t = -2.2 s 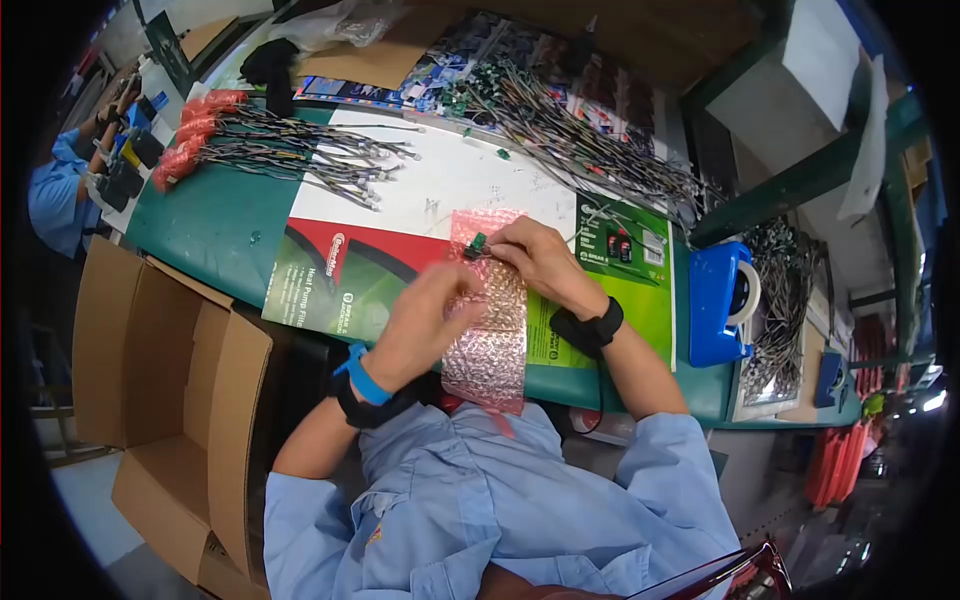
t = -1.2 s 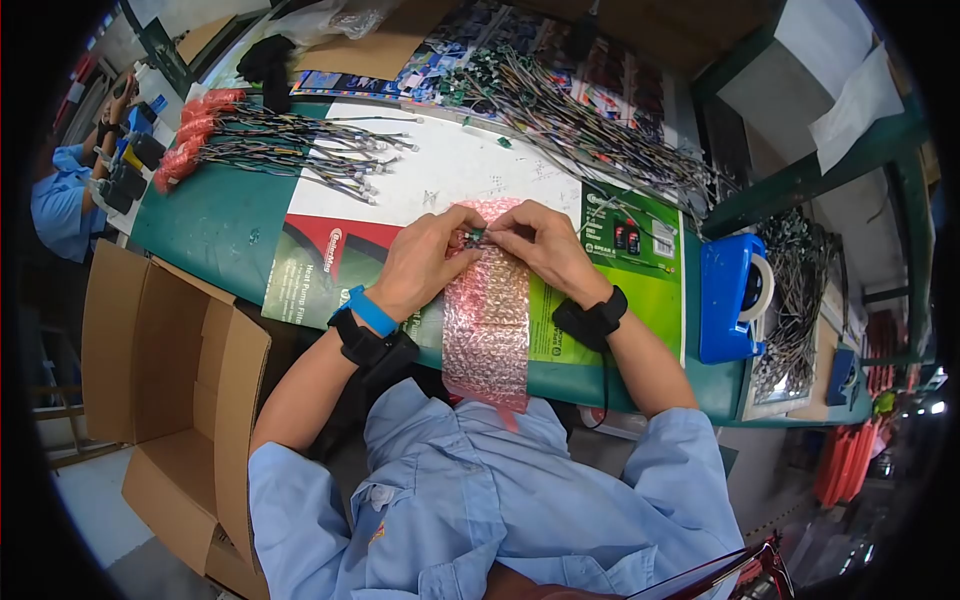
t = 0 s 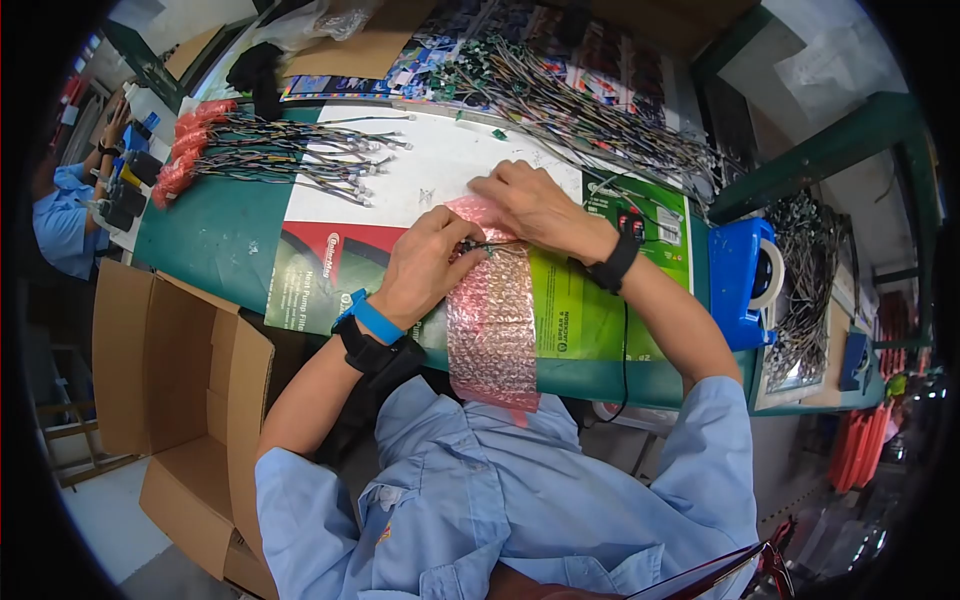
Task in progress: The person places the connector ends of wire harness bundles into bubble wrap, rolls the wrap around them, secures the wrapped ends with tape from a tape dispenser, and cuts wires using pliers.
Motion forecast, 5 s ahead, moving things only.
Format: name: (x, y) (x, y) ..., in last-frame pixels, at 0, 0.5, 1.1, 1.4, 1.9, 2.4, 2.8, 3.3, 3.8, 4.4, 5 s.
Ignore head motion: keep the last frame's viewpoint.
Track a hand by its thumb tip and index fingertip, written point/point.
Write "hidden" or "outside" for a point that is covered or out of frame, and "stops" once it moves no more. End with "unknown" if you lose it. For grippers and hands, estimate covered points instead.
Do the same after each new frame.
pink bubble wrap strip: (490, 307) (486, 321) (490, 327) (499, 331) (491, 327) (482, 333) stops
wire harness with green connectors: (570, 225) (569, 221) (572, 219) (573, 216) (581, 287) (585, 283) (586, 284) (591, 285) stops
wire harness with green connectors: hidden hidden hidden hidden hidden hidden (591, 103) (608, 150) (638, 152) (696, 149) (817, 152)
left hand: (477, 254)/(473, 233) (474, 257)/(470, 217) (473, 248)/(469, 237) (467, 258)/(472, 243) (475, 259)/(479, 246) (471, 266)/(477, 251) (467, 267)/(476, 252) (468, 268)/(476, 255) (468, 269)/(476, 256) (468, 269)/(476, 255) (467, 266)/(468, 231)
right hand: (487, 209)/(479, 190) (502, 267)/(489, 255) (500, 278)/(497, 264) (496, 270)/(496, 250) (564, 253)/(583, 246) (525, 111)/(546, 120) (567, 74)/(575, 73) (534, 127)/(551, 127) (582, 134)/(582, 118) (681, 114)/(657, 101) (813, 86)/(805, 66)

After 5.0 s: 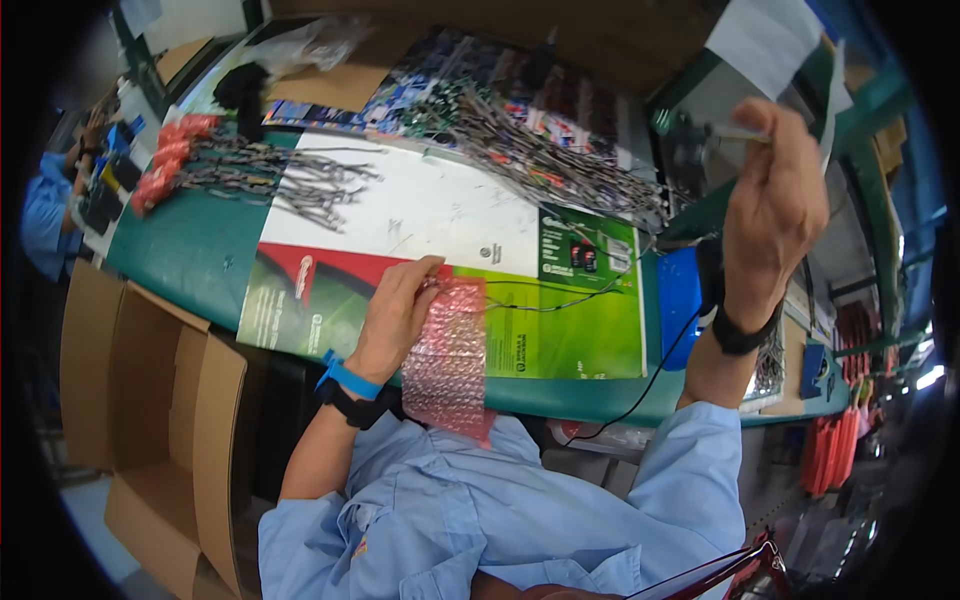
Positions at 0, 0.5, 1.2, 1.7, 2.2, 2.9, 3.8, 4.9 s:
wire harness with green connectors: (552, 309) (527, 308) (577, 313) (576, 314) (573, 315) (572, 313) (571, 325) (564, 331)
wire harness with green connectors: (742, 172) (573, 261) (573, 298) (572, 298) (568, 295) (567, 297) (564, 297) (551, 304)
left hand: (432, 291)/(435, 258) (433, 294)/(433, 250) (431, 293)/(440, 258) (428, 295)/(441, 267) (434, 292)/(442, 271) (439, 297)/(444, 274) (437, 307)/(443, 273) (424, 317)/(423, 290)
right hand: (739, 118)/(733, 102) (490, 260)/(483, 270) (480, 288)/(482, 285) (475, 287)/(476, 295) (471, 293)/(476, 293) (464, 310)/(468, 298) (454, 302)/(462, 296) (449, 324)/(455, 306)

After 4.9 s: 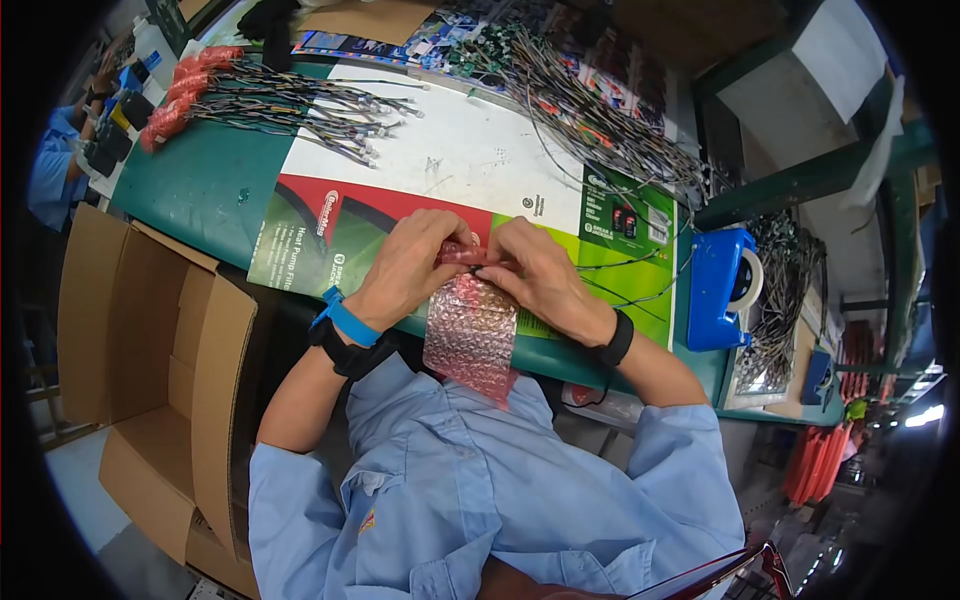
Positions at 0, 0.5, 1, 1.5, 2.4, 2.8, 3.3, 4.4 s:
pink bubble wrap strip: (471, 319) (471, 327) (467, 285) stops
wire harness with green connectors: (607, 295) (592, 291) (565, 227) hidden hidden hidden hidden hidden
wire harness with green connectors: (597, 265) (599, 277) (580, 215) hidden hidden hidden hidden hidden
wire harness with green connectors: hidden hidden hidden (599, 99) (578, 198) (579, 213) (591, 223) (585, 219)
left hand: (459, 265)/(462, 235) (469, 283)/(471, 258) (448, 231)/(452, 214) unknown
right hand: (486, 275)/(497, 256) (496, 349)/(487, 291) (516, 159)/(519, 147) (538, 53)/(551, 62) (456, 189)/(479, 181) (479, 213)/(491, 217) (474, 220)/(485, 223) (480, 235)/(476, 216)

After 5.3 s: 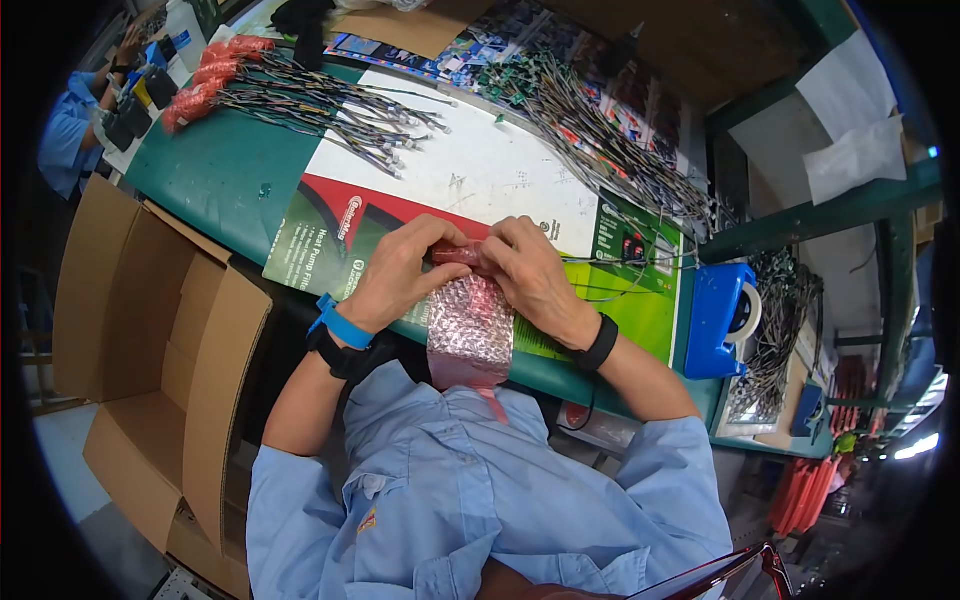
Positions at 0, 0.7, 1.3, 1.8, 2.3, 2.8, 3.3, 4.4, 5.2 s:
wire harness with green connectors: (588, 261) (604, 253) (598, 240) (593, 236) (565, 233) hidden hidden hidden hidden
wire harness with green connectors: hidden hidden hidden (631, 129) (602, 208) (593, 242) (591, 244) stops
left hand: (461, 272)/(457, 238) (456, 260)/(467, 235) (460, 255)/(468, 230) (459, 253)/(467, 230) (459, 253)/(465, 229) (460, 254)/(455, 199) (453, 264)/(465, 214) (452, 252)/(456, 223) (460, 276)/(459, 224)
right hand: (491, 269)/(489, 257) (495, 343)/(493, 282) (585, 130)/(595, 134) (570, 98)/(580, 101) (509, 184)/(520, 194) (502, 243)/(494, 231) (487, 256)/(481, 241) (480, 260)/(489, 252) (464, 263)/(475, 234)

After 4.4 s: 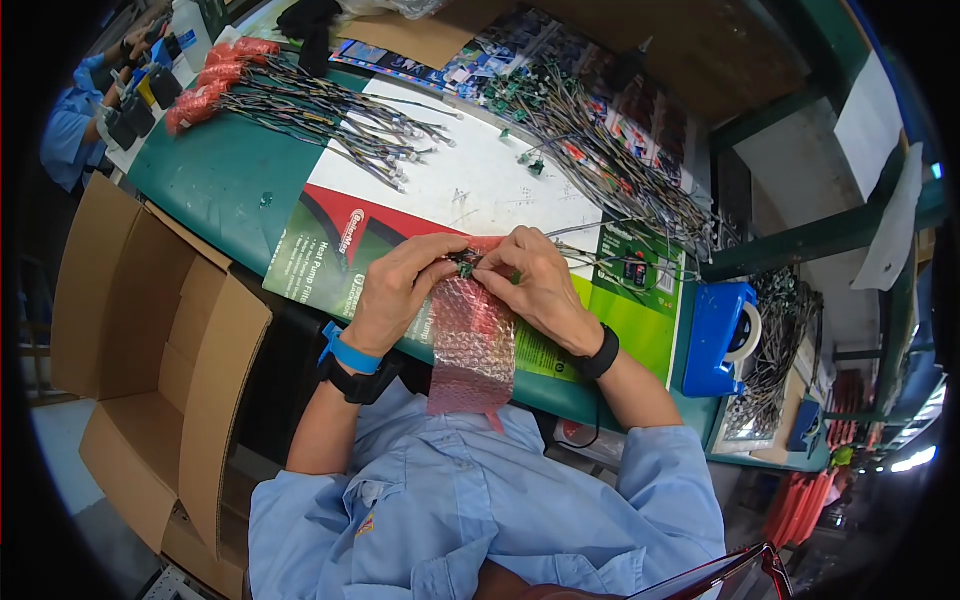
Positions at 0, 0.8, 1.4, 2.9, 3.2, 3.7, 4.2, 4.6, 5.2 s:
pink bubble wrap strip: (473, 325) (468, 330) (470, 357) (481, 336) (479, 344) (475, 340) stops
wire harness with green connectors: (588, 258) (587, 264) (582, 280) (600, 268) (574, 272) hidden hidden hidden hidden
wire harness with green connectors: hidden hidden hidden (771, 136) (639, 264) (617, 280) (600, 272) (596, 274) (592, 274)
left hand: (454, 270)/(459, 241) (462, 294)/(462, 241) (456, 326)/(461, 290) (465, 291)/(467, 271) (467, 285)/(461, 264) (468, 278)/(461, 240) (463, 278)/(466, 245) (457, 277)/(465, 256) (458, 281)/(462, 261)
right hand: (482, 278)/(491, 270) (466, 280)/(478, 251) (482, 319)/(477, 295) (860, 85)/(839, 74) (571, 201)/(566, 208) (508, 282)/(508, 287) (502, 272)/(505, 274) (484, 280)/(488, 285) (477, 279)/(485, 285)

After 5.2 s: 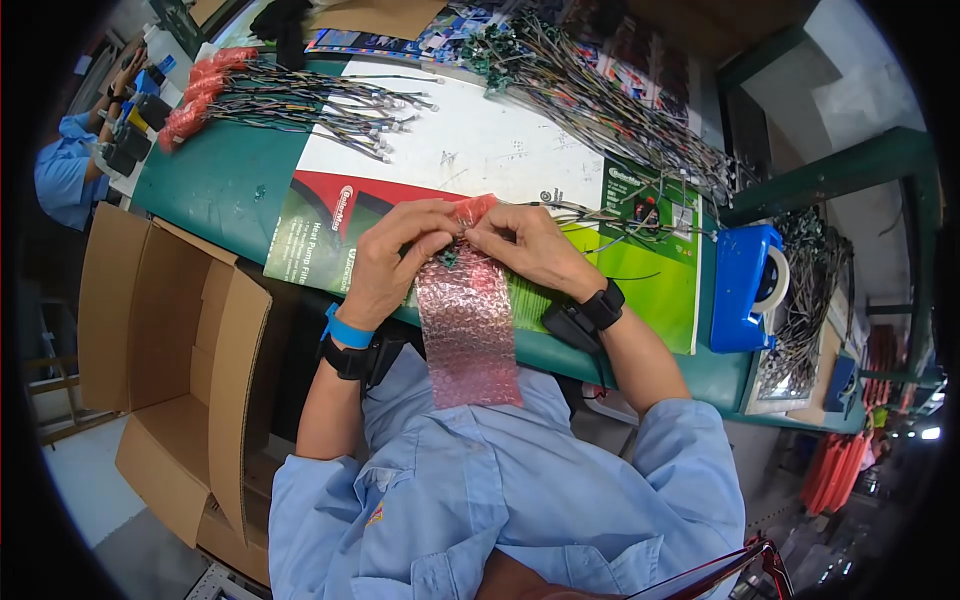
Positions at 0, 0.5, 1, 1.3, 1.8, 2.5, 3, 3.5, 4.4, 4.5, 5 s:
pink bubble wrap strip: (466, 303) (467, 301) (472, 304) (473, 304) (471, 302) (469, 302) (469, 302) (468, 301) (458, 306) (458, 306) (450, 329)
wire harness with green connectors: (591, 220) (587, 216) (591, 217) (589, 217) (588, 215) (583, 213) (580, 213) (577, 211) (579, 220) (580, 221) (573, 255)
left hand: (446, 242)/(449, 221) (442, 249)/(448, 222) (438, 250)/(445, 218) (438, 251)/(443, 219) (442, 252)/(443, 220) (440, 250)/(440, 222) (442, 250)/(442, 224) (437, 249)/(440, 230) (438, 261)/(436, 195) (436, 265)/(436, 194) (429, 285)/(432, 230)
right hand: (469, 238)/(481, 244) (464, 247)/(472, 236) (467, 249)/(472, 231) (466, 257)/(469, 246) (473, 232)/(478, 226) (479, 252)/(473, 243) (468, 245)/(471, 230) (464, 243)/(462, 221) (467, 237)/(445, 201) (466, 246)/(443, 204) (455, 284)/(439, 267)

